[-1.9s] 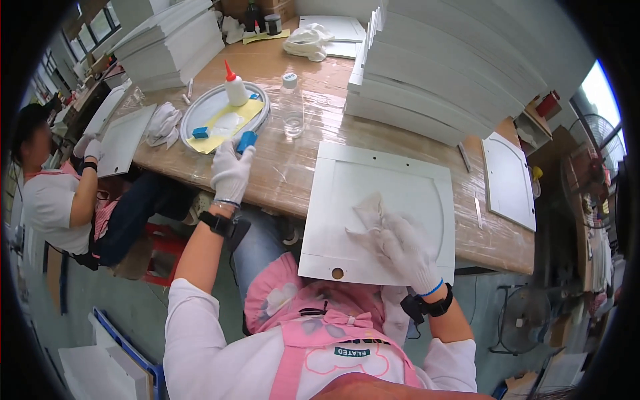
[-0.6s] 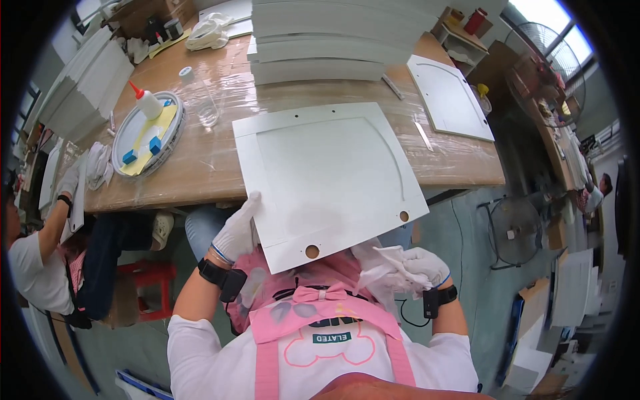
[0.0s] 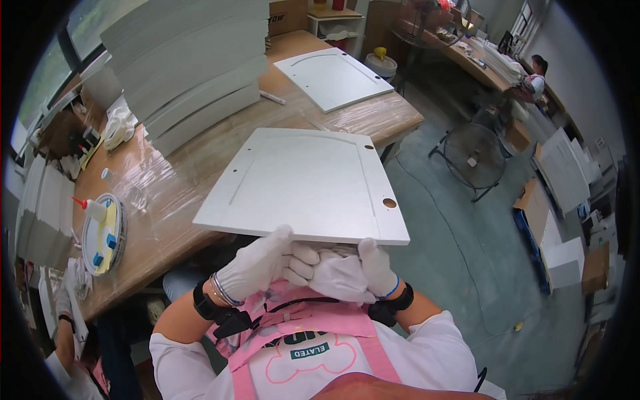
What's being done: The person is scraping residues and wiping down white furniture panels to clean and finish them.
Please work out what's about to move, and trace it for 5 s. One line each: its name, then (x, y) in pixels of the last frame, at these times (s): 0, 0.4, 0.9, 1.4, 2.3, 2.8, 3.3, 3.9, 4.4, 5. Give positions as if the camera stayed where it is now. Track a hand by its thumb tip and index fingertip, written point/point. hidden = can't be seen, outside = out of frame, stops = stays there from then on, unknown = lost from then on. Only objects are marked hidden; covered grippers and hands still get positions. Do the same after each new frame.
white door panel: (305, 182) (335, 187) (364, 109) (337, 67) (332, 75) stops
white door panel: hidden hidden hidden hidden hidden outside outside outside outside (198, 195)
white wiping cloth: (340, 276) (350, 273) (389, 171) (359, 104) (368, 92) (423, 51) (430, 93) (414, 101) (438, 135) (333, 233)
left hand: (281, 227)/(306, 249) (273, 247)/(288, 241) (243, 226)/(250, 223) (193, 235)/(199, 233) (127, 163)/(123, 151) (108, 42)/(87, 36) (135, 27)/(125, 19) (101, 27)/(108, 37) (78, 77)/(73, 71) (130, 298)/(143, 276)
right hand: (362, 243)/(332, 230) (365, 233)/(340, 241) (404, 132)/(375, 139) (369, 72)/(356, 76) (375, 74)/(367, 70) (440, 35)/(442, 18) (466, 39)/(459, 25) (453, 42)/(437, 34) (462, 61)/(440, 53) (331, 191)/(314, 159)

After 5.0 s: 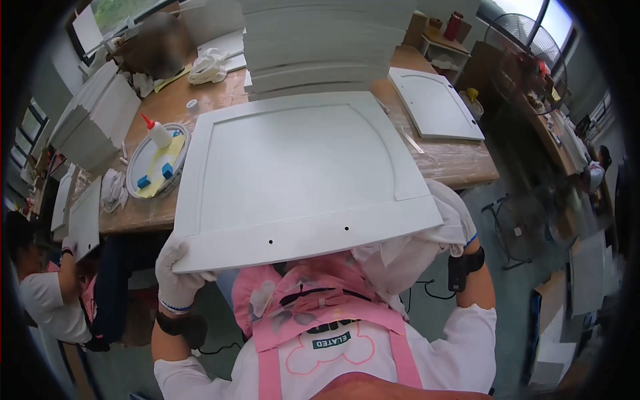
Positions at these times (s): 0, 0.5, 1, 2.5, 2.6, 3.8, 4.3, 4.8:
white door panel: (300, 172) (330, 192) (321, 191) (326, 196) (325, 196) (321, 191) stops
white wiping cloth: (405, 255) (496, 215) (339, 178) (348, 203) (348, 202) (358, 197) (458, 155) (455, 168)
left hand: (177, 243)/(198, 224) (252, 237)/(263, 227) (260, 236)/(269, 227) (273, 250)/(284, 246) (273, 251)/(285, 247) (257, 248)/(260, 235) (249, 247)/(251, 236) (250, 247)/(253, 237)
right hand: (418, 218)/(414, 184) (524, 174)/(520, 152) (390, 120)/(385, 104) (350, 173)/(349, 143) (348, 175)/(348, 143) (374, 175)/(371, 166) (409, 141)/(412, 136) (412, 147)/(413, 145)

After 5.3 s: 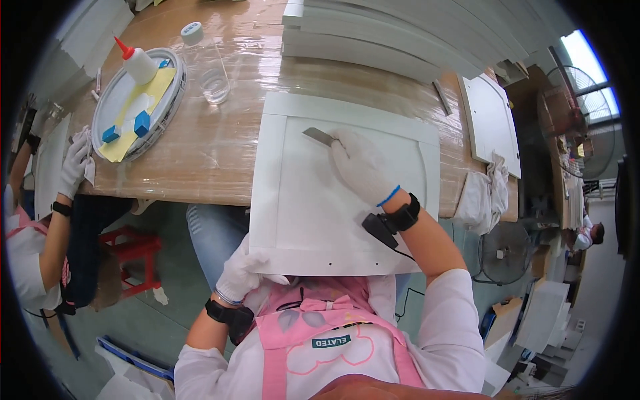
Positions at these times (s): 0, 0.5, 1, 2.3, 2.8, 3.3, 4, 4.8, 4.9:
white door panel: (342, 190) (333, 187) (334, 188) (335, 187) (336, 186) (335, 186) (332, 184) stops
thin metal scraper blade: (321, 137) (285, 123) (285, 120) (274, 156) (273, 155) (274, 181) (263, 200) (264, 212) (264, 208)
left hand: (261, 254)/(269, 226) (264, 268)/(273, 234) (265, 267)/(275, 237) (264, 264)/(271, 236) (263, 259)/(269, 232) (262, 257)/(270, 232) (251, 249)/(269, 231) (235, 243)/(269, 232) (233, 243)/(269, 231)
right hand: (335, 143)/(332, 142) (311, 132)/(300, 119) (314, 133)/(297, 118) (304, 160)/(284, 149) (295, 170)/(282, 162) (314, 187)/(296, 172) (291, 204)/(269, 196) (299, 201)/(274, 189) (299, 204)/(274, 193)

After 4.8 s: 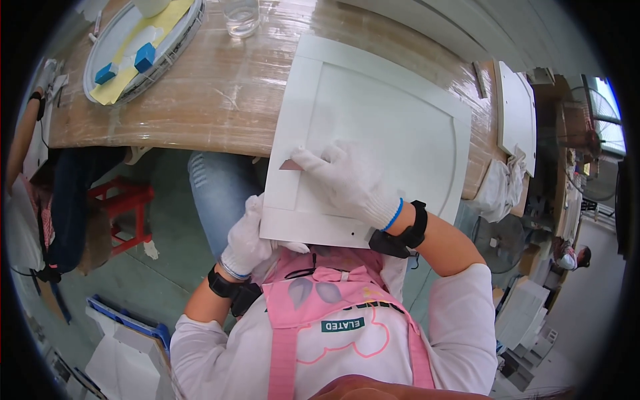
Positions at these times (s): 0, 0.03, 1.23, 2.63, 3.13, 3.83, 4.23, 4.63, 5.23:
white door panel: (365, 145) (365, 145) (362, 141) (353, 140) (354, 148) (383, 162) (382, 156) (350, 136) (359, 135)
thin metal scraper blade: (291, 166) (291, 162) (297, 169) (367, 150) (393, 179) (311, 239) (447, 212) (450, 180) (442, 158)
left hand: (250, 201)/(287, 188) (248, 200)/(287, 187) (220, 191)/(290, 188) (207, 195)/(285, 185) (197, 200)/(291, 183) (234, 203)/(292, 185) (268, 205)/(281, 184) (216, 170)/(220, 153) (294, 189)/(308, 183)
right hand: (328, 158)/(299, 140) (327, 160)/(299, 145) (329, 182)/(298, 158) (379, 175)/(366, 147) (405, 196)/(392, 173) (336, 253)/(320, 234) (444, 226)/(447, 217) (454, 194)/(456, 183) (445, 173)/(442, 156)

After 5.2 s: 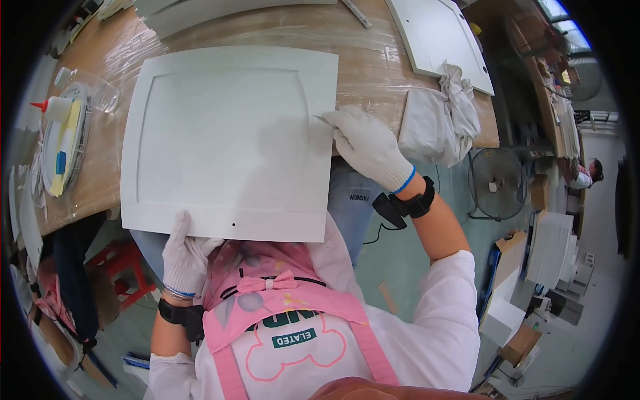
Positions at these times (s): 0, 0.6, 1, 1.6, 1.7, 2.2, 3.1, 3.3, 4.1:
thin metal scraper blade: (323, 119) (314, 131) (312, 140) (312, 147) (315, 135) (311, 143) (315, 139) (312, 140) (317, 95)
right hand: (336, 134)/(321, 117) (341, 151)/(315, 131) (344, 156)/(316, 135) (343, 161)/(315, 139) (343, 156)/(315, 134) (341, 156)/(312, 136) (342, 154)/(315, 134) (341, 153)/(313, 134) (330, 104)/(326, 94)

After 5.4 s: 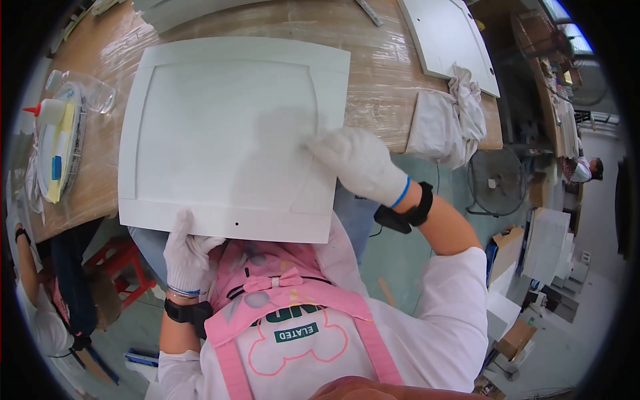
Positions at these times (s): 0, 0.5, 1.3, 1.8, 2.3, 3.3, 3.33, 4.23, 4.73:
white door panel: (232, 136) (232, 135) (247, 165) stops
thin metal scraper blade: (308, 146) (296, 200) (327, 98) (321, 85) (320, 84) (315, 83) (318, 83) (322, 82) (299, 87)
left hand: (181, 209)/(200, 200) (183, 210)/(202, 199) (180, 235)/(193, 224) (188, 236)/(200, 223) stops
right hand: (330, 156)/(310, 141) (314, 201)/(299, 186) (331, 110)/(333, 101) (318, 95)/(325, 88) (317, 96)/(322, 83) (314, 94)/(318, 87) (314, 94)/(319, 87) (320, 98)/(326, 86) (306, 99)/(309, 89)

